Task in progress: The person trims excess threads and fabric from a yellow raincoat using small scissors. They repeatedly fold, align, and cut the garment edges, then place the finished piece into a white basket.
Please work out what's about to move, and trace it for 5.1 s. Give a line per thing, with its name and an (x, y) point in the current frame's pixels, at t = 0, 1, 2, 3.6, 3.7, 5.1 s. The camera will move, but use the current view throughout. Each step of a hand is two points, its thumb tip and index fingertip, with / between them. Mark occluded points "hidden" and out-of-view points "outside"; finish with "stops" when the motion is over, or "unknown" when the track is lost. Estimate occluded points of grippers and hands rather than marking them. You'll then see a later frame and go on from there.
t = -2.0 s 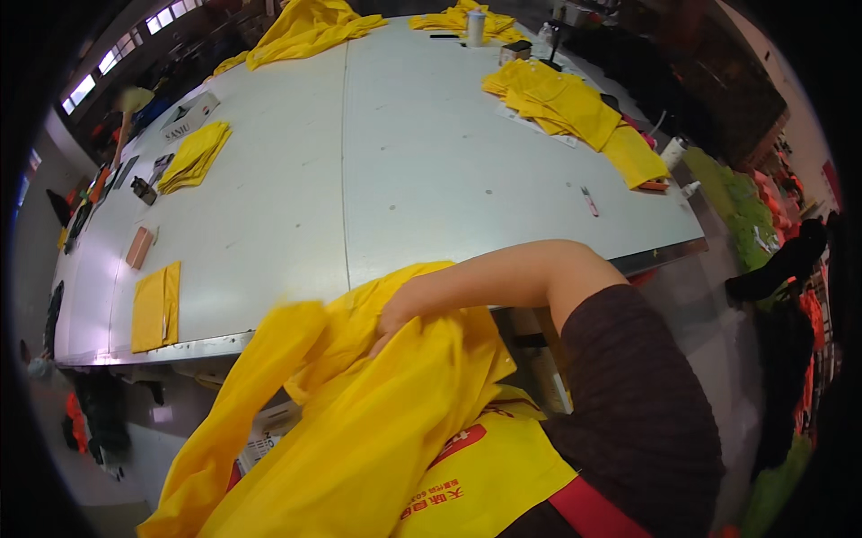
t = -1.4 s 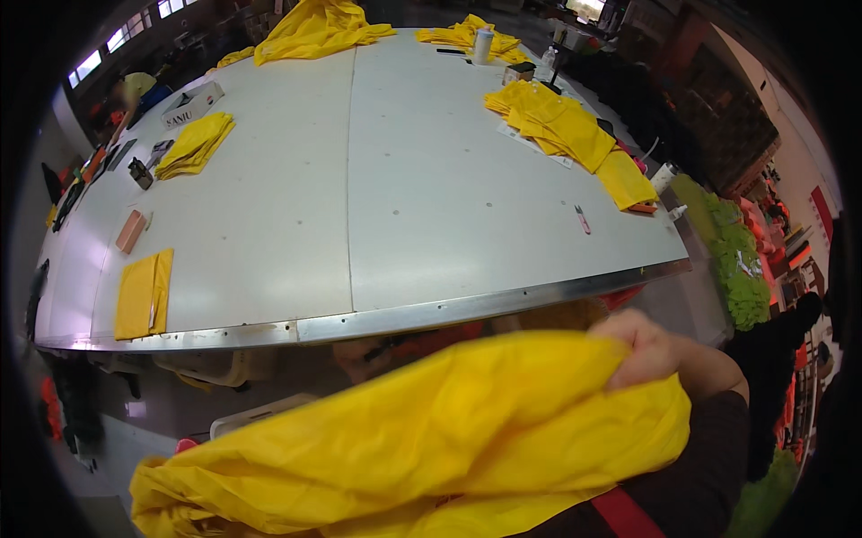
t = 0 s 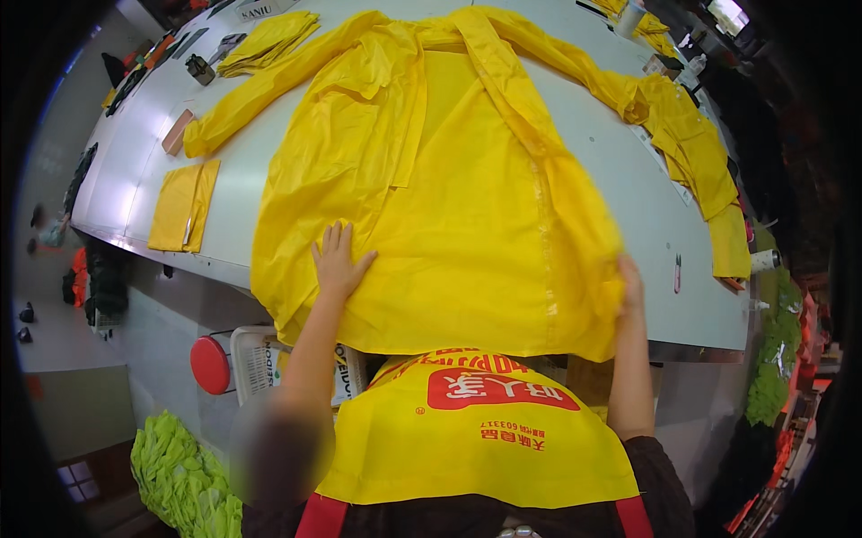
yellow raincoat: (444, 188) (446, 174) (439, 158) (416, 162) (417, 162) (428, 153)
left hand: (375, 254)/(348, 225) (488, 206)/(488, 200) (507, 181)/(504, 190) (379, 208)/(372, 198) (378, 207)/(371, 199) (444, 182)/(450, 190)
right hand: (604, 263)/(595, 255) (547, 189)/(541, 195) (519, 212)/(516, 222) (478, 213)/(476, 215) (477, 212)/(475, 215) (464, 186)/(457, 182)

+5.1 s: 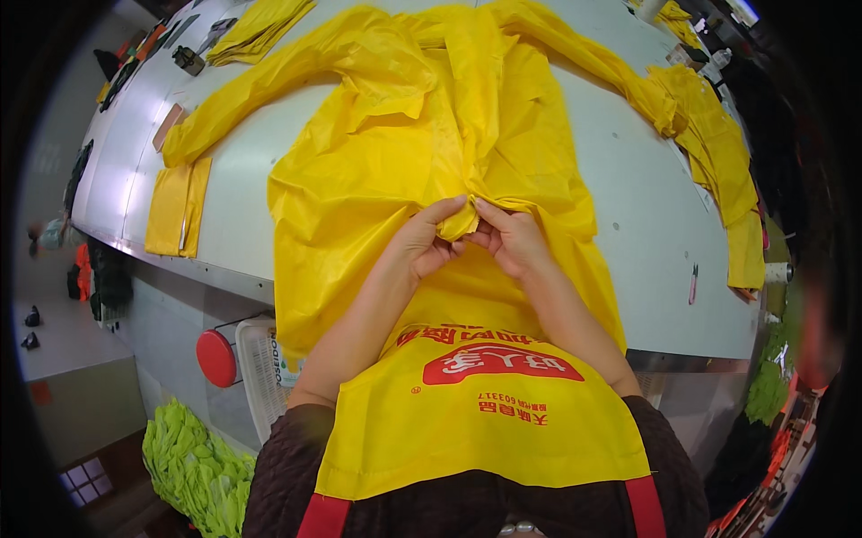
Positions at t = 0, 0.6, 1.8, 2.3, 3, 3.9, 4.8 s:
yellow raincoat: (438, 161) (460, 172) (458, 174) (458, 171) (456, 173) (454, 182) (453, 189)
left hand: (456, 195)/(462, 202) (486, 205)/(492, 209) (492, 202)/(491, 204) (487, 205)/(489, 210) (482, 211)/(484, 206) (478, 233)/(478, 224) (491, 261)/(490, 263)
right hand: (479, 202)/(471, 195) (503, 234)/(498, 234) (495, 238)/(495, 243) (498, 228)/(498, 220) (501, 239)/(500, 226) (497, 233)/(497, 227) (504, 180)/(507, 167)

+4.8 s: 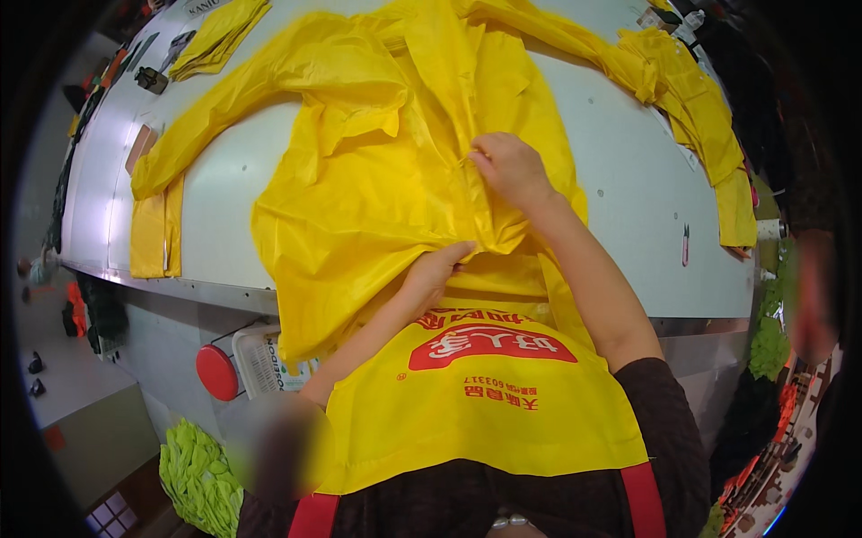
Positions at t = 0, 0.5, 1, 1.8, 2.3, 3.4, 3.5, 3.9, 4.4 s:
yellow raincoat: (424, 175) (392, 152) (347, 132) (430, 168) (438, 178) (388, 181) (377, 187) (366, 167) (420, 186)
left hand: (472, 245)/(473, 246) (382, 226)/(382, 217) (243, 238)/(227, 238) (307, 168)/(301, 161) (334, 228)/(332, 222) (278, 241)/(281, 220) (278, 244)/(283, 224) (273, 243)/(283, 213) (270, 236)/(283, 207)
right hand: (476, 160)/(478, 145) (459, 235)/(457, 220) (566, 154)/(565, 116) (597, 186)/(601, 189) (571, 145)/(572, 133) (520, 192)/(510, 183) (514, 224)/(503, 216) (323, 214)/(335, 205) (344, 208)/(341, 205)

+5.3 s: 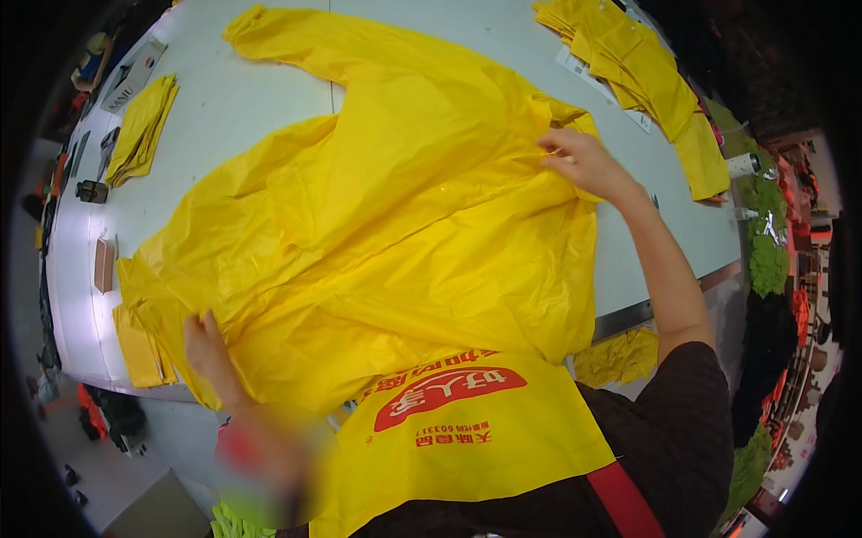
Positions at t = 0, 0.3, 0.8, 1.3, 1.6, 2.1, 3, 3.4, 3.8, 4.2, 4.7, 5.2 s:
yellow raincoat: (391, 242) (375, 231) (381, 218) (357, 236) (351, 241) (355, 238) (373, 241) (374, 235) (342, 239) (341, 245) (338, 255) (335, 265)
left hand: (214, 313)/(204, 314) (451, 191)/(444, 183) (444, 198)/(435, 196) (450, 196)/(447, 190) (455, 196)/(448, 189) (460, 197)/(454, 185) (242, 300)/(242, 299) (222, 239)/(226, 254) (166, 322)/(168, 303) (201, 341)/(198, 346) (305, 342)/(325, 341) (265, 426)/(267, 428)
right hand: (547, 157)/(541, 147) (536, 153)/(533, 149) (537, 152)/(539, 150) (544, 152)/(546, 152) (545, 150)/(549, 149) (544, 149)/(551, 147) (534, 164)/(538, 136) (446, 146)/(444, 112) (389, 109)/(388, 85) (361, 97)/(357, 74) (362, 260)/(357, 256) (357, 262)/(353, 256)

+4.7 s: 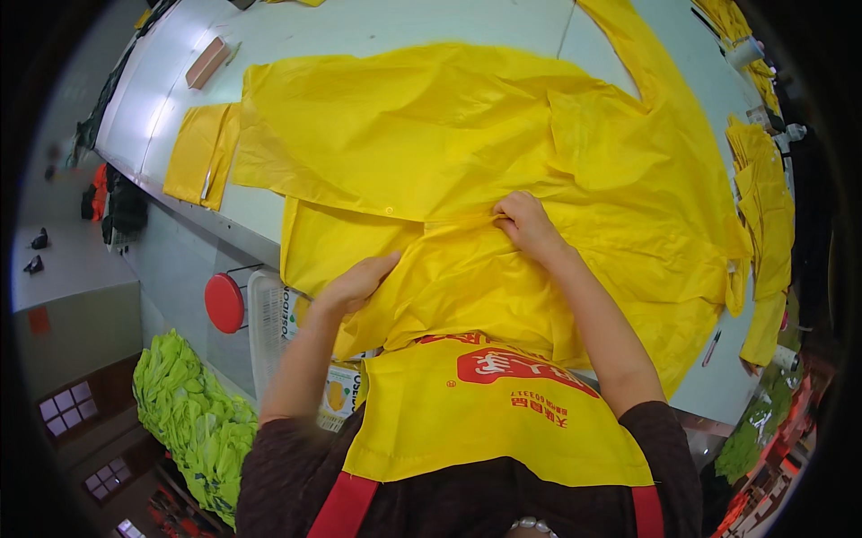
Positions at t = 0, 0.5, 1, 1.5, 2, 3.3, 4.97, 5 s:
yellow raincoat: (485, 202) (476, 198) (479, 202) (465, 202) (464, 201) (505, 201) (581, 227) (590, 238)
left hand: (401, 258)/(416, 268) (293, 310)/(290, 312) (380, 211)/(378, 185) (389, 232)/(386, 224) (389, 222)/(384, 217) (386, 242)/(384, 238) (385, 284)/(380, 278) (389, 287)/(385, 278)
right hand: (500, 221)/(499, 215) (497, 220)/(499, 213) (497, 220)/(498, 217) (500, 220)/(499, 215) (501, 222)/(501, 216) (503, 218)/(506, 214) (674, 321)/(687, 323) (669, 323)/(679, 320)

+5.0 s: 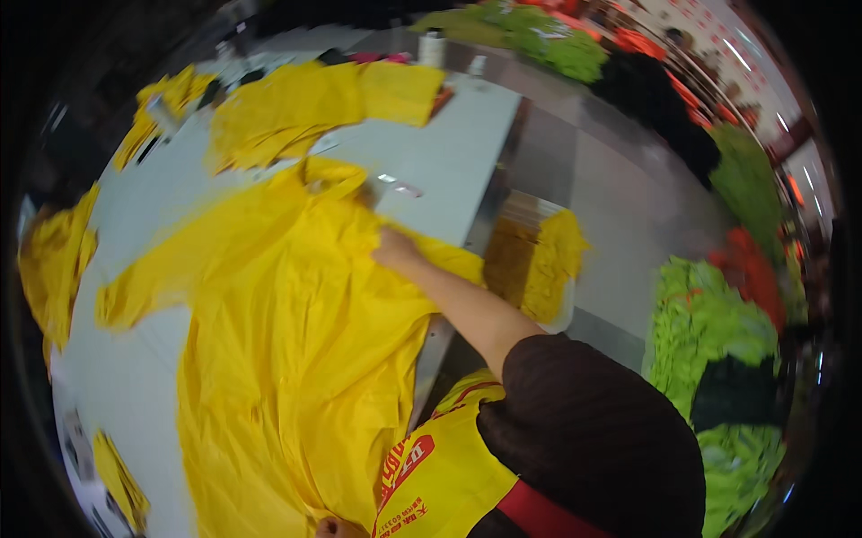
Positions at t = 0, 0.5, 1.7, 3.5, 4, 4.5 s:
yellow raincoat: (303, 336) (384, 379) (621, 312) (738, 397) stops
left hand: (334, 517)/(331, 516) (322, 447)/(305, 422) (689, 398)/(694, 362) unknown
right hand: (374, 251)/(378, 230) (491, 403)/(474, 380) (672, 395)/(666, 368) (602, 415)/(600, 412) (503, 418)/(499, 409) (532, 387)/(528, 383)

